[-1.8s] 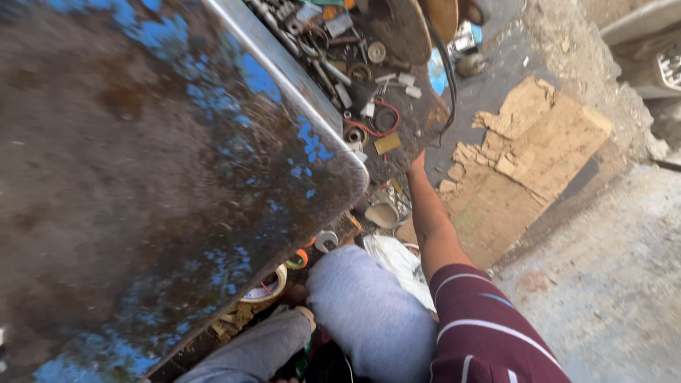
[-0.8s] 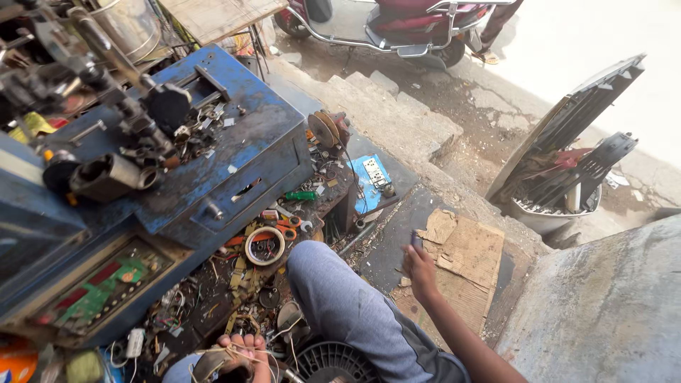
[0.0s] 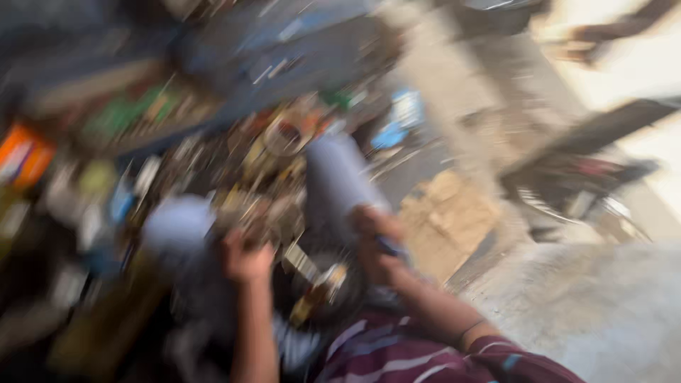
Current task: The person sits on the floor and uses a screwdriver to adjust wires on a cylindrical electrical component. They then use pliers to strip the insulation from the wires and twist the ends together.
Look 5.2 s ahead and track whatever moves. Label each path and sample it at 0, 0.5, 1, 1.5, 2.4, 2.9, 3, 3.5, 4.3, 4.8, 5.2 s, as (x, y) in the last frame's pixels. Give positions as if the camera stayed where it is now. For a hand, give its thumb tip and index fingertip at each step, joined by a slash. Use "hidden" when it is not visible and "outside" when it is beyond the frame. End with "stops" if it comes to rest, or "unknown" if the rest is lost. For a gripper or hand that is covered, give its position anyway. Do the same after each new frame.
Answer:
cylindrical motor stator with lead wires: (247, 218) (265, 224) (281, 226) (279, 231) (275, 236) (269, 235) (268, 236) (269, 233) (272, 233) (272, 231) (255, 237)
dark blue-handled screwdriver: (385, 245) (361, 196) (341, 153) (318, 177) (296, 173) (284, 182) (284, 180) (295, 181) (291, 182) (297, 178) (351, 169)
left hand: (231, 230)/(236, 212) (237, 228)/(263, 205) (258, 238)/(281, 215) (251, 238)/(280, 217) (280, 245)/(269, 226) (270, 244)/(265, 221) (270, 243)/(265, 220) (274, 244)/(266, 222) (275, 243)/(268, 221) (268, 244)/(275, 220) (224, 253)/(257, 218)
right hand: (374, 241)/(363, 227) (374, 162)/(348, 194) (356, 146)/(338, 177) (326, 141)/(319, 156) (306, 147)/(299, 170) (288, 154)/(282, 173) (287, 152)/(283, 173) (300, 150)/(297, 173) (294, 153)/(289, 172) (309, 149)/(301, 168) (355, 153)/(354, 160)

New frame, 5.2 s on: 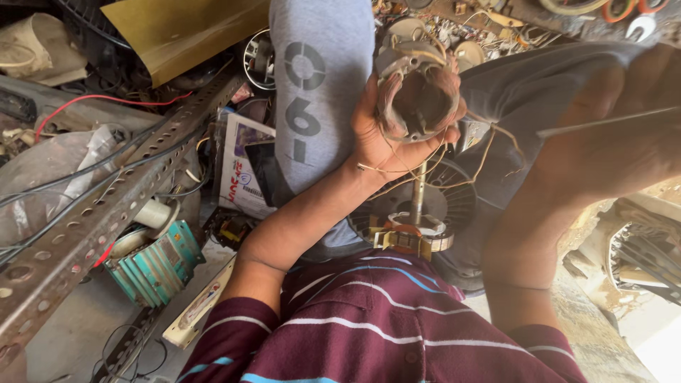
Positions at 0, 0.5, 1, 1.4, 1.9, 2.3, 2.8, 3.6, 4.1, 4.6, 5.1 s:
cylindrical motor stator with lead wires: (417, 94) (420, 104) (422, 111) (428, 110) (437, 100) (430, 95) (426, 93) (410, 76) (416, 81) (411, 99) (392, 124)
dark blue-handled screwdriver: (628, 118) (606, 298) (505, 247) (528, 263) (521, 234) (515, 194) (485, 183) (468, 148) (530, 131) (571, 170) (491, 202)
left hand: (366, 79)/(441, 69) (373, 98)/(438, 92) (371, 117)/(439, 64) (392, 123)/(443, 71) (409, 116)/(434, 86) (396, 102)/(441, 73) (393, 98)/(452, 74) (379, 79)/(423, 54) (391, 89)/(426, 65) (368, 100)/(436, 73) (340, 136)/(426, 78)
right hand: (674, 104)/(655, 112) (587, 241)/(569, 230) (482, 253)/(497, 231) (488, 192)/(504, 227) (480, 185)/(489, 197) (509, 168)/(512, 173) (450, 195)/(472, 173) (432, 151)/(449, 136) (519, 145)/(508, 109) (645, 197)/(622, 152) (482, 190)/(501, 181)

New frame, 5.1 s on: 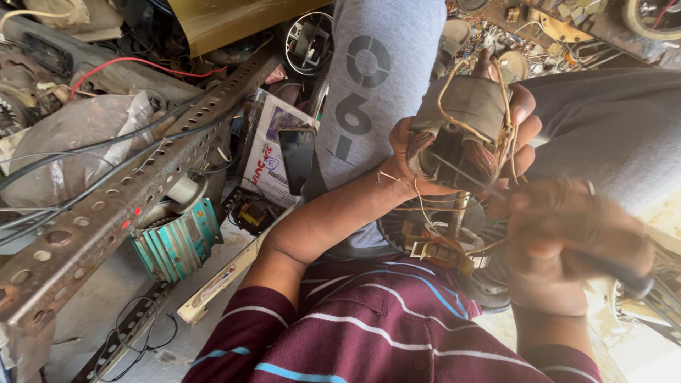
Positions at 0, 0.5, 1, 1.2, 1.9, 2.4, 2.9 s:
cylindrical motor stator with lead wires: (460, 130) (459, 131) (539, 117) (541, 126) (538, 119) (527, 101) (521, 81)
dark blue-handled screwdriver: (548, 226) (563, 225) outside outside (639, 198) (634, 194) (501, 199)
left hand: (402, 135)/(505, 87) (409, 140)/(507, 96) (534, 137)/(559, 49) (533, 121)/(604, 57) (539, 126)/(584, 55) (542, 119)/(557, 19) (514, 120)/(530, 24)
right hand: (541, 211)/(561, 205) (564, 246)/(558, 210) outside outside (649, 232)/(658, 211) (661, 221)/(661, 198) (515, 218)/(520, 200)

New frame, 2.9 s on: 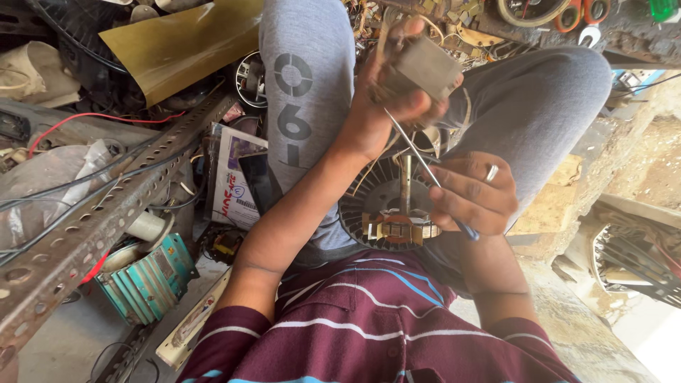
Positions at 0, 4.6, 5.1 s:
cylindrical motor stator with lead wires: (420, 74) outside outside
right hand: (448, 192)/(451, 177) (540, 11)/outside (556, 13)/outside

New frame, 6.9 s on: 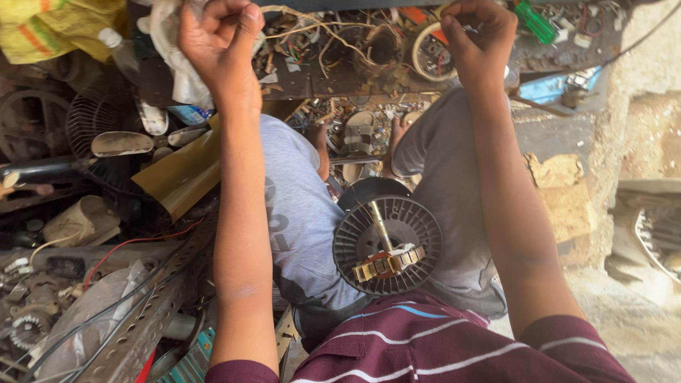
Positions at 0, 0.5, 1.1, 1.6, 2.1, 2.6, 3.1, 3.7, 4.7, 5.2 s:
left hand: (254, 9)/outside (278, 10)/outside (326, 40)/(319, 30) (333, 50)/(326, 25) (319, 75)/(315, 70) (315, 52)/(315, 37) (293, 46)/(286, 36) (287, 35)/(280, 36) (327, 107)/(324, 96) (355, 131)/(356, 123)
right hand: (449, 19)/(450, 17) (429, 26)/(438, 2) (330, 79)/(332, 62) (340, 87)/(343, 83) (394, 40)/(391, 23) (414, 50)/(409, 42) (393, 22)/(393, 25) (379, 20)/(383, 16) (389, 125)/(392, 116) (411, 124)/(391, 126)

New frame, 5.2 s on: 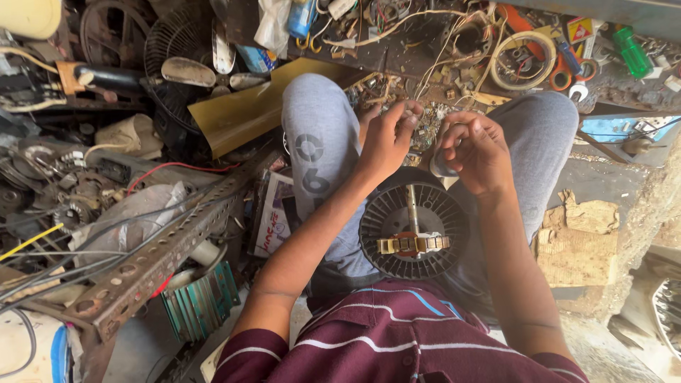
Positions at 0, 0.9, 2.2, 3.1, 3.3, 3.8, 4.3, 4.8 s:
orange-handled scissors: (569, 70) (569, 70) (569, 70) (614, 72) (561, 130) (476, 122) (447, 108) (449, 99)
left hand: (414, 116)/(417, 109) (411, 126)/(410, 106) (351, 7)/(350, 2) (423, 48)/(427, 50) (429, 50)/(429, 54) (447, 67)/(446, 69) (442, 58)/(448, 45) (436, 72)/(448, 55)
right hand: (475, 122)/(452, 120) (463, 131)/(455, 129) (579, 81)/(587, 74) (601, 94)/(615, 82) (547, 146)/(570, 114) (494, 164)/(449, 143) (431, 140)/(447, 109) (443, 129)/(453, 99)

